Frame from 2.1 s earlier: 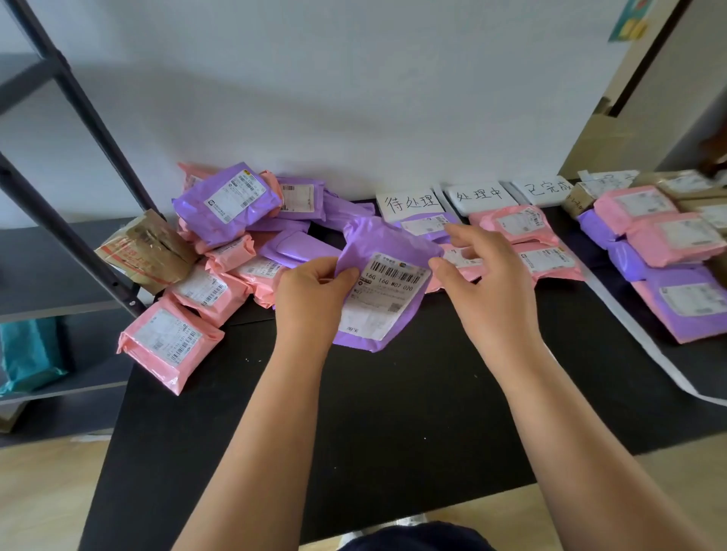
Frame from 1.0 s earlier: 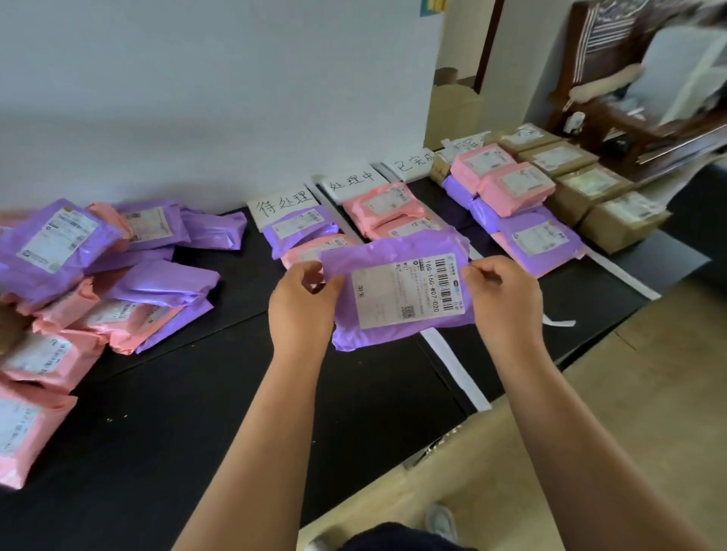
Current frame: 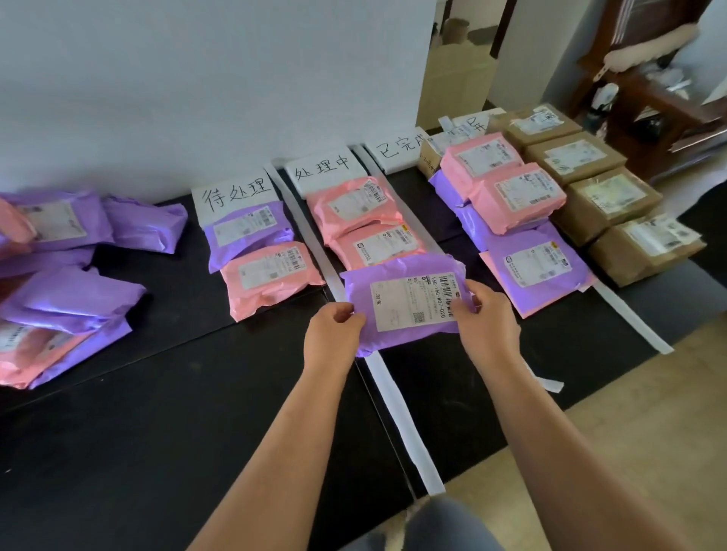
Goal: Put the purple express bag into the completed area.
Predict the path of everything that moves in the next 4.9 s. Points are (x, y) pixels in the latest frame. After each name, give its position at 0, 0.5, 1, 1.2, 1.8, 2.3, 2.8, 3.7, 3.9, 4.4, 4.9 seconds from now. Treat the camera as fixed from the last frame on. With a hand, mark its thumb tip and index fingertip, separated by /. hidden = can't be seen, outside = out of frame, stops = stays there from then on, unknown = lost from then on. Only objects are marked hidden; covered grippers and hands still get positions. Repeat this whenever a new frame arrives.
purple mailer bag with white label: (407, 300) (377, 245) (371, 241) (372, 238) (386, 229) stops
purple mailer bag with yellow-marked label: (75, 298) (75, 298) (75, 298) (75, 298) (75, 298) (75, 298) (75, 298) (75, 295) (69, 299) (94, 323) (163, 420)
left hand: (356, 317)/(355, 307) (349, 259)/(355, 250) (361, 255)/(346, 239) (363, 256)/(362, 256) (279, 318)/(261, 288) (109, 441)/(97, 399) (16, 443)/outside outside outside outside/(7, 382) (93, 471)/(105, 440)
right hand: (451, 299)/(455, 284) (420, 234)/(419, 218) (412, 241)/(409, 220) (419, 239)/(414, 217) (355, 288)/(349, 261) (199, 420)/(195, 378) (126, 402)/(122, 374) (91, 331)/(90, 323) (80, 331)/(82, 323) (89, 319)/(89, 321) (199, 414)/(201, 408)

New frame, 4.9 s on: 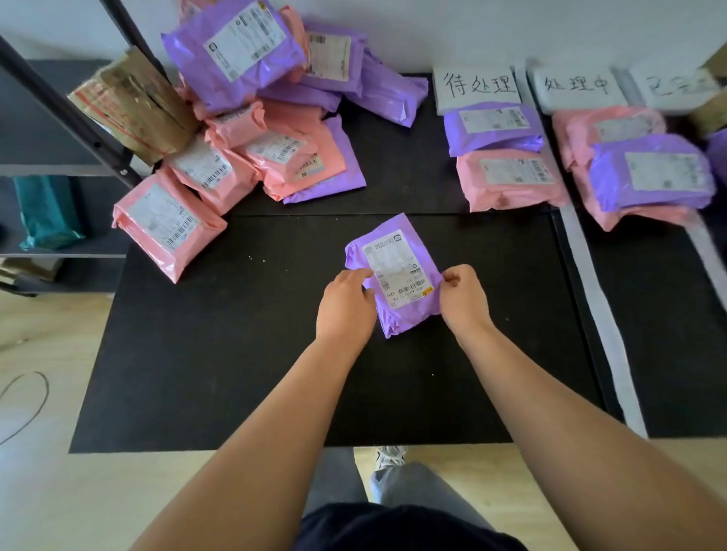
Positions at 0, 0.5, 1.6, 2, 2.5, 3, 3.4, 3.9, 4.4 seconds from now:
purple mailer bag with yellow-marked label: (394, 274) (397, 274) (399, 311) (400, 316) (404, 302) (419, 295) (443, 283) (422, 290) (427, 291)
left hand: (365, 286)/(368, 267) (361, 296)/(373, 276) (384, 337)/(389, 316) (373, 323)/(374, 325) (381, 292)/(374, 308) (403, 278)/(401, 289) (425, 294)/(422, 296) (406, 284)/(397, 289) (407, 288)/(398, 291)
right hand: (445, 280)/(445, 275) (401, 315)/(421, 294) (421, 320)/(433, 315) (422, 320)/(428, 317) (442, 308)/(445, 309) (470, 274)/(464, 273) (503, 253)/(495, 263) (464, 283)/(464, 295) (473, 282)/(475, 296)

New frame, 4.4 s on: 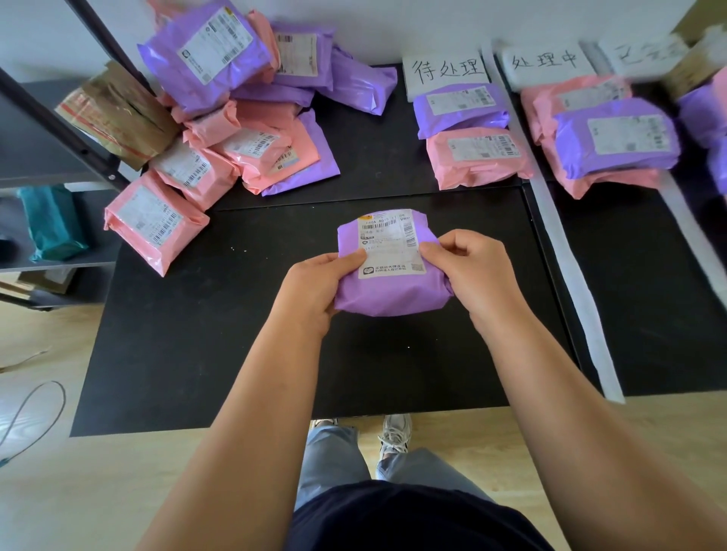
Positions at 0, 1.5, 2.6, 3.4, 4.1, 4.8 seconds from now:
purple mailer bag with yellow-marked label: (391, 261) (541, 234) (586, 221) (602, 215) (620, 216) (620, 216)
left hand: (364, 255)/(360, 260) (514, 206)/(506, 175) (614, 213)/(606, 210) (630, 224)/(606, 199) (449, 225)/(431, 195) (253, 188)/(247, 164)
right hand: (424, 243)/(428, 257) (678, 220)/(670, 218) (689, 210)/(681, 202) (696, 213)/(699, 190) (515, 202)/(517, 175) (320, 168)/(322, 143)

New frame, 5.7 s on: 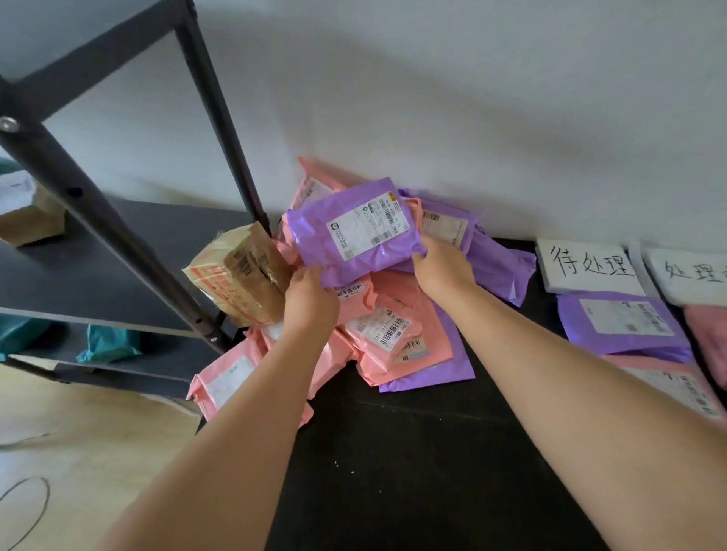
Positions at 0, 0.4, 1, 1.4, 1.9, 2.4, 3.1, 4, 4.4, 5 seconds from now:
wide purple mailer bag with yellow-marked label: (357, 229) (358, 238) (406, 312) (454, 459) (475, 523) (478, 524) (489, 544) (485, 538) (489, 545) outside
left hand: (321, 289)/(319, 264) (316, 289)/(320, 276) (365, 380)/(372, 371) (433, 545)/(437, 534) outside outside outside outside outside outside
right hand: (421, 251)/(422, 242) (417, 253)/(419, 243) (498, 342)/(488, 330) (566, 497)/(556, 476) outside/(555, 546) outside outside outside/(554, 533) outside outside

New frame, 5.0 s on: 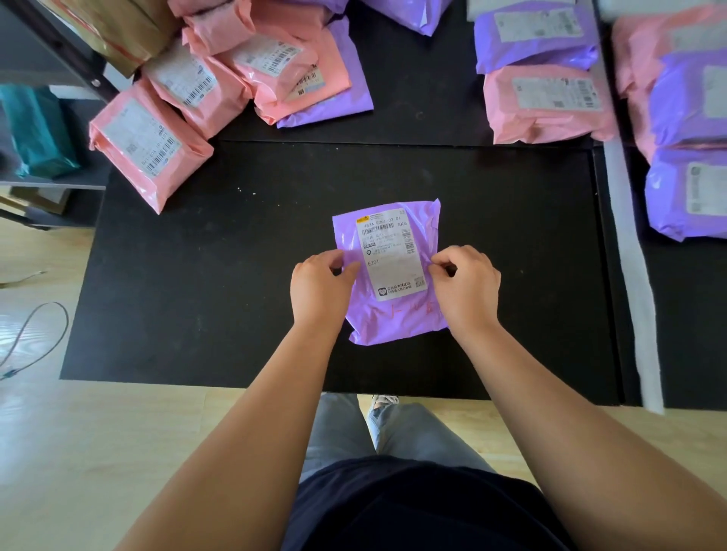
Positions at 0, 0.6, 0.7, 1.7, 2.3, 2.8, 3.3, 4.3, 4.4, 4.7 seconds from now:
wide purple mailer bag with yellow-marked label: (390, 269) (406, 239) (408, 238) (485, 223) (677, 293) outside outside outside outside outside
left hand: (353, 262)/(351, 262) (358, 253)/(334, 235) (355, 249)/(333, 231) (418, 198)/(436, 200) (638, 268)/(615, 198) outside outside outside outside outside
right hand: (433, 265)/(430, 265) (446, 241)/(444, 237) (451, 240)/(448, 237) (579, 216)/(602, 187) outside outside outside outside outside outside

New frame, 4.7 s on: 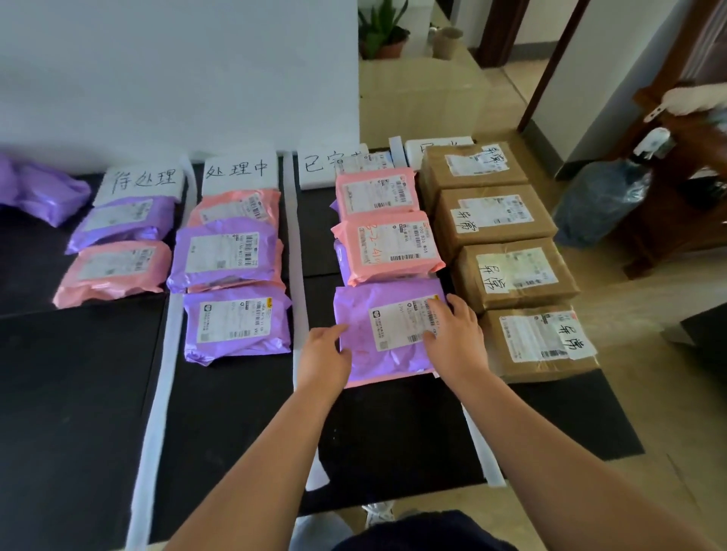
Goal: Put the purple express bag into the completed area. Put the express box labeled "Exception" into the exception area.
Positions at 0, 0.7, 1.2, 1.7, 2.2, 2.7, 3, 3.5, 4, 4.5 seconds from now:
wide purple mailer bag with yellow-marked label: (391, 328) (410, 312) (410, 312) hidden hidden hidden hidden hidden hidden hidden
left hand: (342, 346)/(343, 322) (180, 386)/(178, 356) outside outside outside outside outside outside outside outside
right hand: (427, 330)/(432, 297) (253, 354)/(247, 324) outside outside outside outside outside outside outside outside

